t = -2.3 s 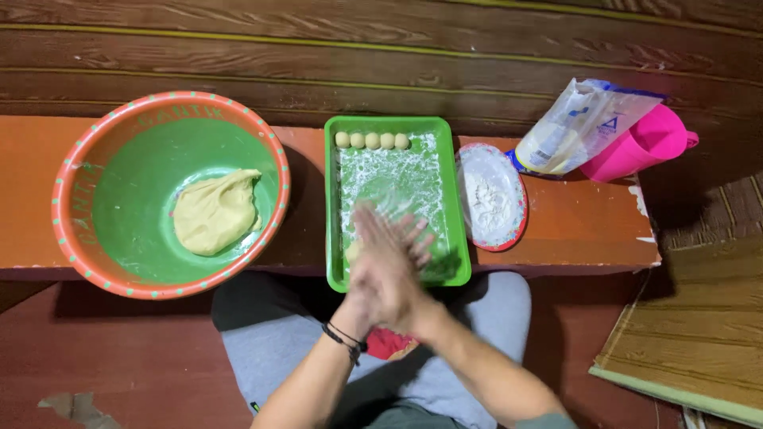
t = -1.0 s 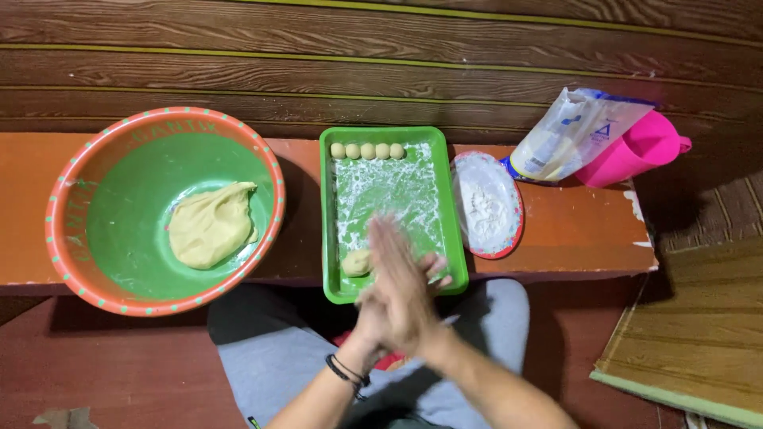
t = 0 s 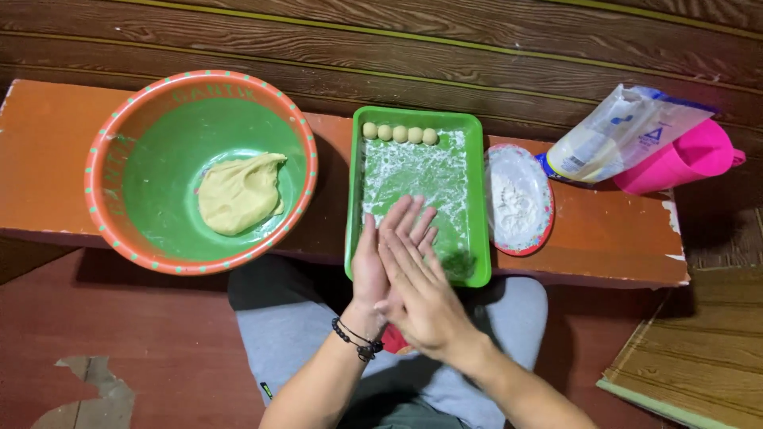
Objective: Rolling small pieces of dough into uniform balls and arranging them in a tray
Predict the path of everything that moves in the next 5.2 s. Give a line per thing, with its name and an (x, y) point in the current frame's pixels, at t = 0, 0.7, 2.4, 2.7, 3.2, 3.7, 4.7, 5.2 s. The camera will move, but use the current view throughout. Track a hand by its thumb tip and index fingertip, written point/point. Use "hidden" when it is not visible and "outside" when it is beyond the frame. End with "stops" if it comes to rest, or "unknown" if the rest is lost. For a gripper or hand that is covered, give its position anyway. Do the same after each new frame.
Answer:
smooth yellow dough ball: hidden hidden hidden hidden hidden (408, 271) (394, 254) (397, 250)
left hand: (367, 216)/(410, 198) (364, 222)/(396, 210) (401, 238)/(423, 212) (383, 256)/(407, 222) (397, 241)/(429, 226) (399, 246)/(417, 216) (377, 213)/(414, 199) (389, 214)/(420, 202)
right hand: (375, 306)/(380, 244) (381, 287)/(369, 263) (406, 260)/(422, 194) (395, 272)/(407, 207) (394, 278)/(400, 208) (403, 263)/(420, 196) (425, 255)/(430, 222) (403, 267)/(401, 232)

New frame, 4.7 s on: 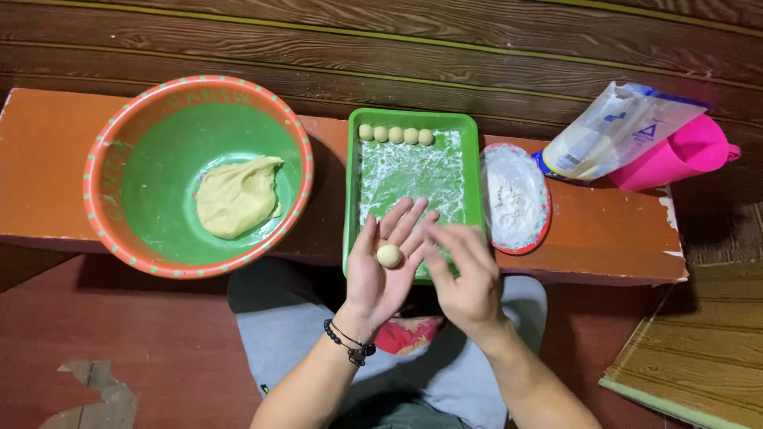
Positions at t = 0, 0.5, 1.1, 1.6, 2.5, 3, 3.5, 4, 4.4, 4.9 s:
left hand: (370, 215)/(407, 200) (382, 216)/(413, 203) (383, 219)/(416, 199) (382, 214)/(417, 198) (400, 229)/(402, 187) (390, 230)/(386, 199) (397, 238)/(390, 199) (393, 241)/(387, 196) (390, 246)/(387, 197) (371, 220)/(379, 198)
right hand: (418, 256)/(422, 223) (397, 268)/(394, 233) (407, 273)/(412, 233) (402, 282)/(411, 234) (424, 271)/(439, 232) (397, 296)/(407, 234) (400, 281)/(412, 235) (399, 285)/(398, 241) (392, 294)/(405, 243) (395, 308)/(415, 241)

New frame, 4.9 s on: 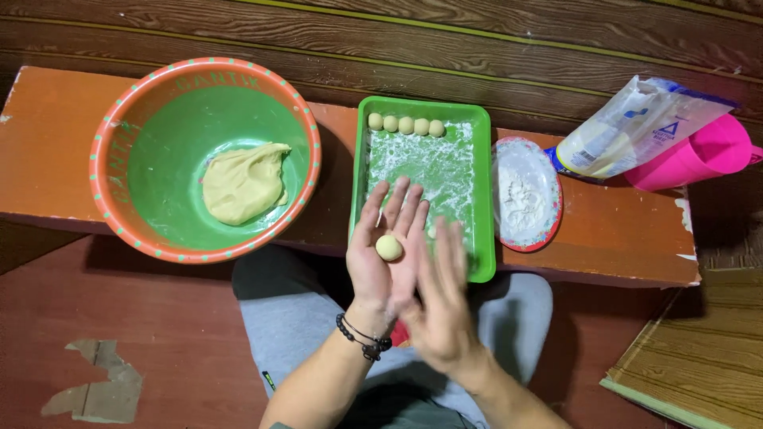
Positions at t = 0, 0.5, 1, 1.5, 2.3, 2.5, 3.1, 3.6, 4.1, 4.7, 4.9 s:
smooth yellow dough ball: (389, 248) (402, 251) (392, 247) (394, 251) (407, 261) (406, 262) (400, 233) (454, 139) (450, 131) stops
left hand: (380, 212)/(388, 190) (407, 225)/(400, 201) (366, 209)/(402, 190) (369, 205)/(408, 185) (387, 208)/(421, 190) (388, 209)/(420, 191) (372, 202)/(387, 184) (361, 220)/(362, 202) (362, 222)/(366, 209) stops
right hand: (401, 302)/(424, 235) (413, 285)/(428, 227) (398, 301)/(398, 241) (398, 288)/(403, 237) (395, 269)/(402, 234) (397, 270)/(405, 238) (401, 236)/(394, 218) (451, 151)/(454, 122) (448, 142)/(455, 122) (458, 145)/(460, 133) (435, 233)/(427, 217)

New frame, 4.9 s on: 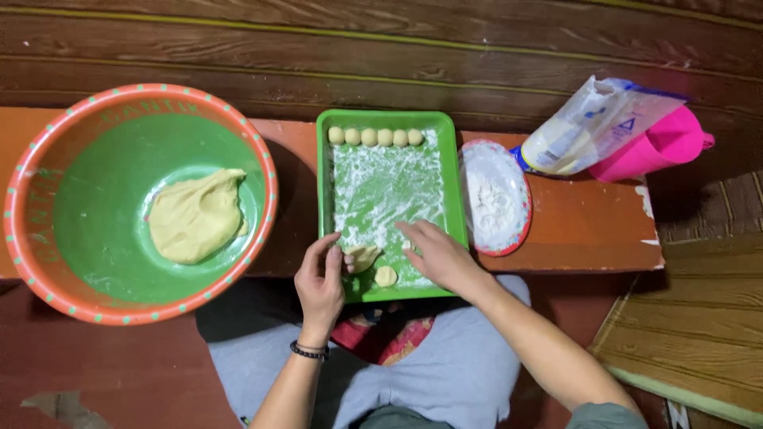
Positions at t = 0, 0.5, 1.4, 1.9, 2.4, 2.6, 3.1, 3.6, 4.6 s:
small yellow dough piece: (385, 276) (385, 280) (338, 280) (356, 264) (373, 270) (370, 275) hidden hidden hidden
left hand: (333, 249)/(337, 236) (325, 249)/(326, 232) (315, 239)/(344, 256) (366, 257)/(369, 239) (388, 271)/(386, 239) (373, 256)/(387, 261) (354, 254)/(391, 219) (357, 268)/(399, 232) (388, 305)/(395, 251)
right hand: (408, 248)/(399, 232) (385, 285)/(386, 268) (400, 261)/(392, 240) (407, 283)/(406, 275) (417, 262)/(413, 237) (411, 275)/(405, 252) (335, 338)/(336, 255) (369, 355)/(365, 257) (353, 381)/(348, 284)

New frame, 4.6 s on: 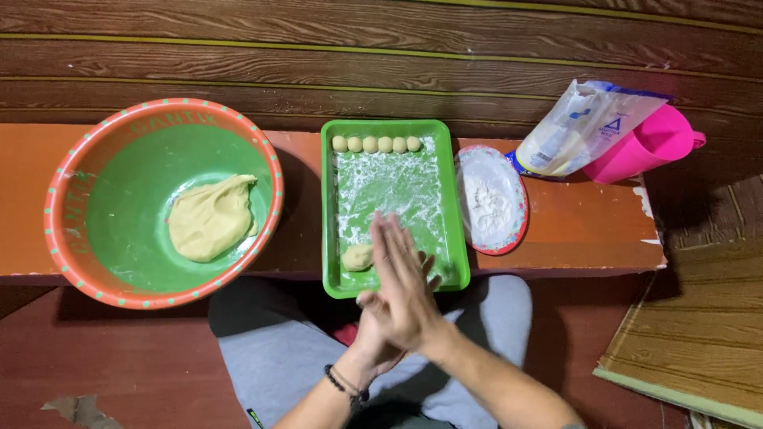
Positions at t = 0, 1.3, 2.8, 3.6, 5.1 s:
small yellow dough piece: hidden hidden (406, 281) (349, 262) (373, 239)
left hand: (380, 284)/(389, 239) (397, 288)/(403, 257) (402, 261)/(417, 241) (340, 229)/(352, 229) (381, 239)/(374, 223)
right hand: (344, 347)/(343, 263) (379, 285)/(378, 228) (409, 271)/(408, 214) (413, 252)/(408, 231) (415, 247)/(413, 240)

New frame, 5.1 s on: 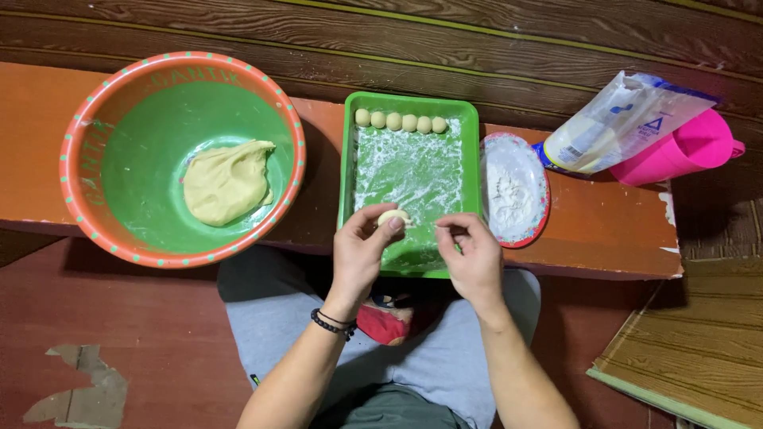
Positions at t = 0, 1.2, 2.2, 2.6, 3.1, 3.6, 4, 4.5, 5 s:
small yellow dough piece: (392, 220) (417, 233) (373, 247) (383, 282) hidden hidden hidden (402, 281) hidden
left hand: (401, 221)/(395, 204) (411, 236)/(398, 222) (359, 206)/(388, 195) (347, 220)/(383, 191) (369, 230)/(408, 206) (384, 243)/(413, 211) (410, 258)/(429, 233) (409, 252)/(441, 239) (385, 233)/(419, 214)
right hand: (435, 233)/(434, 226) (425, 238)/(428, 219) (392, 264)/(387, 236) (367, 293)/(369, 217) (368, 311)/(372, 229) (375, 328)/(376, 238) (390, 285)/(403, 209) (382, 292)/(393, 213) (380, 298)/(385, 221)

